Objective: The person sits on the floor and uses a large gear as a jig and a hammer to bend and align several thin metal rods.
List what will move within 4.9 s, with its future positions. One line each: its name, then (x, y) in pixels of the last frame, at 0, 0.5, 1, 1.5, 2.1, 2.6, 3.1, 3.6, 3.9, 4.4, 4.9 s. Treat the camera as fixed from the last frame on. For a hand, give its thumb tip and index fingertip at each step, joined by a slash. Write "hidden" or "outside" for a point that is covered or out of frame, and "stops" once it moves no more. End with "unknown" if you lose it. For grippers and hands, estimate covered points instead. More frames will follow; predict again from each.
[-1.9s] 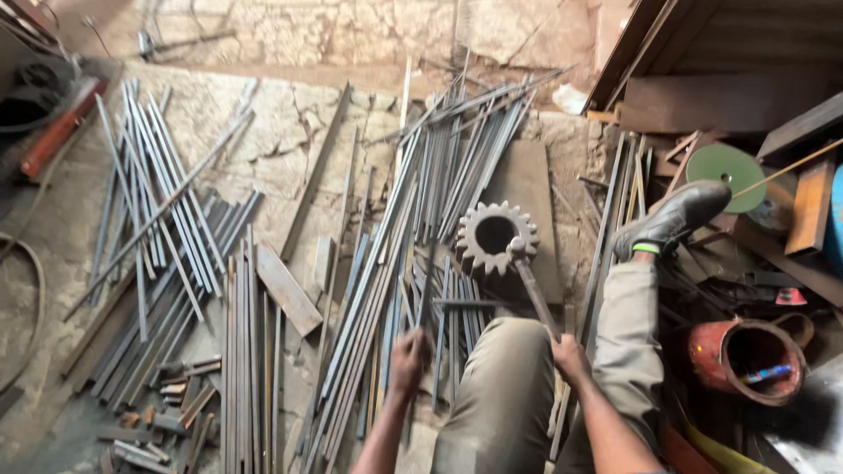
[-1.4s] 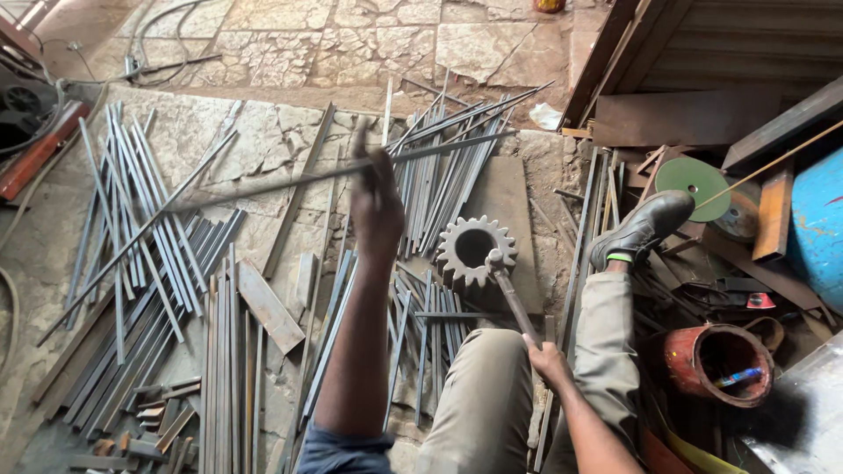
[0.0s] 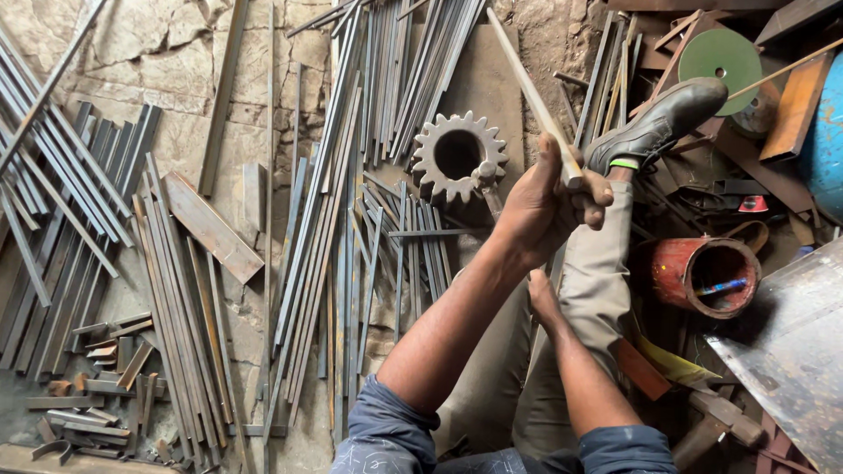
hammer with a long handle: (495, 205) (509, 223) (503, 222) (491, 199) (543, 217) (538, 175) (520, 220) stops
thin gray square metal rod: (537, 105) (474, 152) (445, 241) (535, 197) (443, 235) (436, 253) (448, 216) (547, 191) (566, 172) stops
left hand: (535, 139)/(576, 164) (479, 185)/(475, 195) (431, 287)/(432, 299) (521, 177)/(546, 204) (429, 288)/(429, 297) (388, 372)/(379, 376) (412, 327)/(404, 320) (556, 288)/(582, 257) (598, 272)/(630, 285) (597, 260)/(637, 277) (601, 242)/(631, 307)
right hand: (519, 273)/(520, 276) (517, 264)/(519, 283) (512, 268)/(511, 287) (523, 278)/(519, 281) (558, 262)/(545, 280) (538, 219)/(533, 230) (528, 261)/(533, 277) (530, 280)/(534, 283) (533, 282)/(534, 285) (542, 275)/(538, 283) (541, 257)/(534, 266)

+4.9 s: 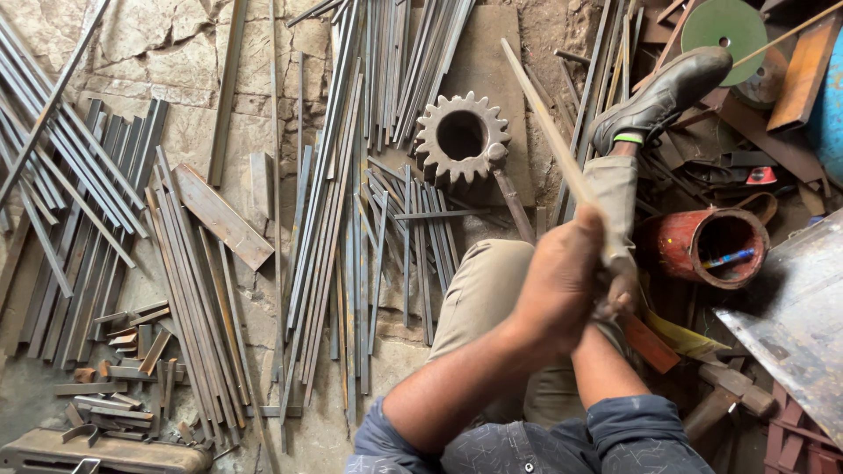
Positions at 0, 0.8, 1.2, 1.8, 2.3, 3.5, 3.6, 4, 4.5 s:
hammer with a long handle: (514, 201) (588, 143) (532, 173) (506, 189) (512, 208) (536, 166) (512, 180) (510, 200) (499, 193)
thin gray square metal rod: (553, 137) (442, 221) (446, 226) (513, 161) (573, 132) (467, 181) (466, 179) (461, 165) (532, 108)
left hand: (589, 206)/(622, 271) (389, 364)/(381, 365) (390, 368)/(382, 367) (509, 224)/(533, 218) (603, 232)/(625, 254) (421, 317)/(422, 327) (420, 318)/(423, 329) (425, 284)/(428, 298) (549, 211)/(579, 179)
right hand: (541, 237)/(535, 246) (571, 212)/(558, 218) (528, 220)/(533, 238) (529, 262)/(535, 265) (537, 264)/(537, 268) (537, 215)/(533, 229) (523, 219)/(528, 227) (518, 236)/(522, 252) (531, 245)/(527, 256)

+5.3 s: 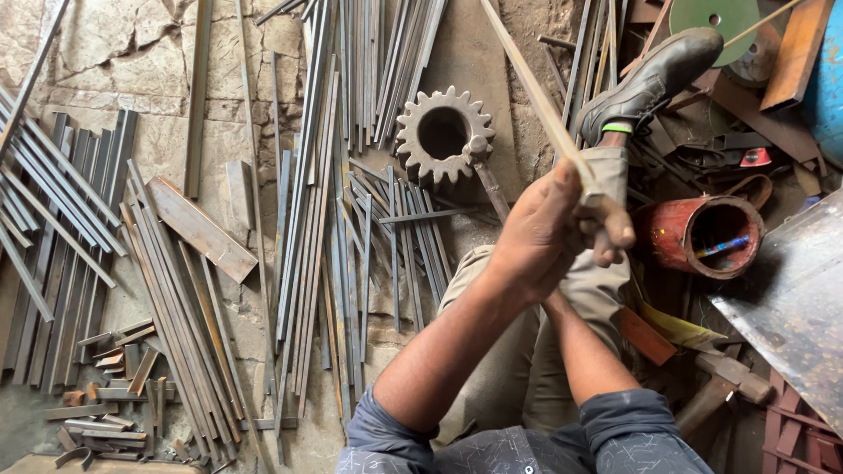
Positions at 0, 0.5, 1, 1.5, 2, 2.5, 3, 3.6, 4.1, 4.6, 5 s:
hammer with a long handle: (494, 195) (515, 195) (519, 172) (508, 187) (499, 191) (495, 192) (506, 190) (516, 187) (517, 192) (514, 178) (513, 181)
thin gray square metal rod: (533, 90) (436, 131) (457, 87) (438, 105) (373, 202) outside stops
thin blue-gray square metal rod: hidden hidden hidden hidden hidden hidden hidden hidden (301, 163) (343, 168) (326, 186)
long bluish metal rod: hidden hidden hidden hidden hidden hidden hidden hidden (296, 161) (341, 169) (322, 187)
left hand: (557, 163)/(601, 209) (415, 283)/(424, 304) (439, 179)/(439, 195) (434, 225)/(420, 238) (418, 301)/(409, 310) (238, 332)/(221, 351) (253, 254)/(220, 254) (314, 287)/(281, 286) (301, 297)/(282, 300) (388, 304)/(369, 302) (348, 332)/(335, 335)
right hand: (520, 239)/(517, 258) (537, 242)/(536, 273) (528, 218)/(531, 230) (522, 232)/(527, 248) (514, 240)/(519, 237) (519, 238)/(525, 243) (526, 238)/(532, 244) (534, 230)/(545, 243) (535, 233)/(546, 246) (535, 231)/(538, 234) (533, 228)/(542, 243)

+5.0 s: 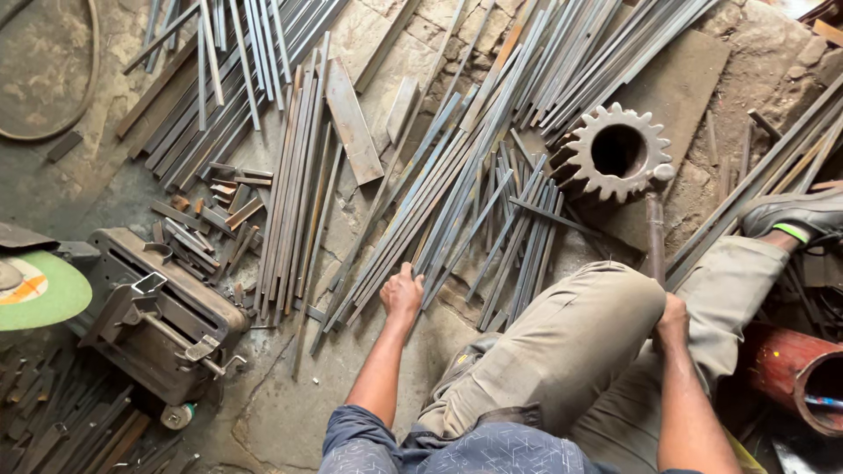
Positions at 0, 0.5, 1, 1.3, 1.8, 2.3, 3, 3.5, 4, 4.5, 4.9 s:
hammer with a long handle: (656, 232) (653, 231) (654, 231) (653, 235) (652, 235) (634, 245) (637, 224) (633, 220) (638, 246) (671, 241) (807, 282)
thin blue-gray square metal rod: (479, 142) (492, 150) (482, 140) (472, 133) (490, 146) (624, 174) outside (835, 151) (635, 182) (658, 110) (671, 118)
long bluish metal rod: (474, 142) (482, 152) (477, 145) (467, 154) (483, 164) stops
left hand: (422, 276)/(409, 272) (458, 291)/(444, 280) (429, 280)/(416, 267) (415, 276)/(403, 269) (425, 284)/(415, 289) (528, 272)/(528, 281) (832, 242)/outside (823, 216)/outside (551, 263)/(561, 290) (547, 219)/(540, 234) (572, 212)/(564, 225)
right hand: (649, 285)/(647, 303) (647, 280)/(644, 303) (650, 279)/(643, 305) (647, 281)/(641, 303) (647, 286)/(638, 306) (632, 285)/(625, 305) (624, 291)/(637, 286) (615, 296)/(631, 286) (628, 294)/(618, 305) (654, 288)/(636, 297) (738, 292)/(702, 275)

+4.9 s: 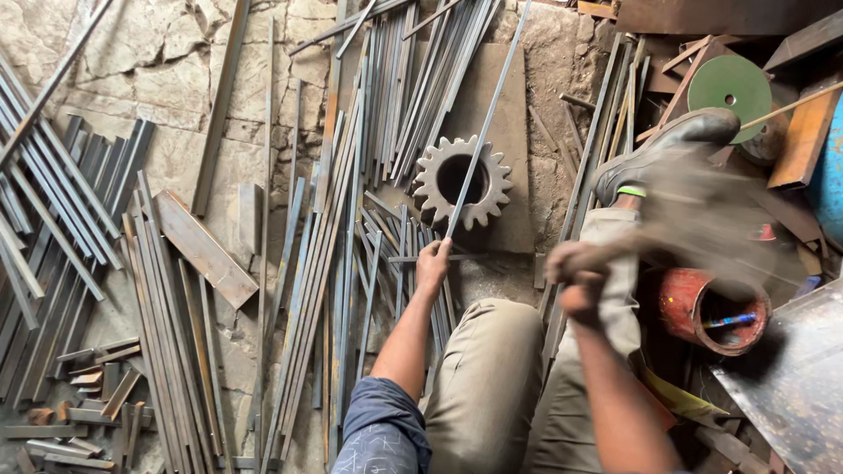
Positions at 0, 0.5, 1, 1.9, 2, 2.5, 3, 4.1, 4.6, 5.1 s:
hammer with a long handle: (632, 244) (591, 165) (512, 232) (495, 221) (492, 220) (540, 230) (562, 192) (501, 237) (500, 230) (496, 224)
thin blue-gray square metal rod: (486, 125) (481, 141) (470, 168) (550, 171) (545, 169) (473, 141) (471, 174) (437, 201) (508, 216) (539, 210)
left hand: (448, 238)/(449, 251) (431, 279)/(432, 292) (426, 302)/(429, 313) (553, 213)/(588, 237) (550, 209)/(584, 235) (443, 232)/(438, 225) (418, 274)/(414, 266) (407, 312)/(396, 292) (510, 240)/(532, 219) (545, 248)/(575, 261)
right hand: (588, 277)/(562, 266) (564, 225)/(540, 231) (521, 267)/(522, 294) (536, 279)/(536, 258) (522, 292)/(524, 274) (556, 275)/(545, 298) (554, 235)/(536, 242) (511, 266)/(516, 281) (514, 279)/(517, 286) (530, 278)/(531, 262)

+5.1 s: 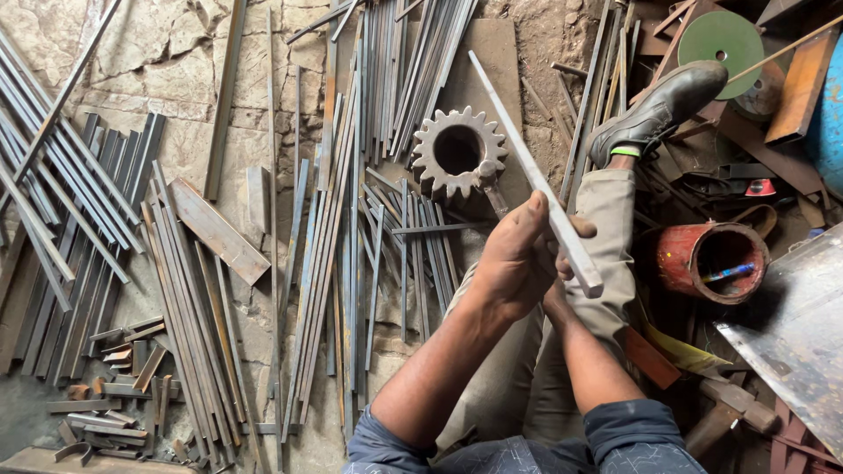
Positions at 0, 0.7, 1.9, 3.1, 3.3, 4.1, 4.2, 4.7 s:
hammer with a long handle: (498, 203) (493, 190) (492, 197) (478, 195) (480, 180) (494, 208) (494, 206) (514, 215)
thin blue-gray square metal rod: (526, 161) (512, 163) (446, 166) (486, 171) (524, 166) (558, 140) (556, 139) (483, 183)
left hand: (533, 195)/(562, 208) (496, 177)/(535, 202) (411, 279)/(411, 293) (487, 199)/(490, 170) (516, 192)/(506, 166) (567, 179)/(591, 216) (567, 180)/(591, 215) (481, 197)/(490, 217)
right hand: (532, 253)/(533, 238) (541, 251)/(526, 262) (509, 230)/(510, 252) (497, 233)/(494, 257) (508, 234)/(494, 247) (522, 246)/(516, 246) (522, 246)/(516, 248) (544, 256)/(526, 270)

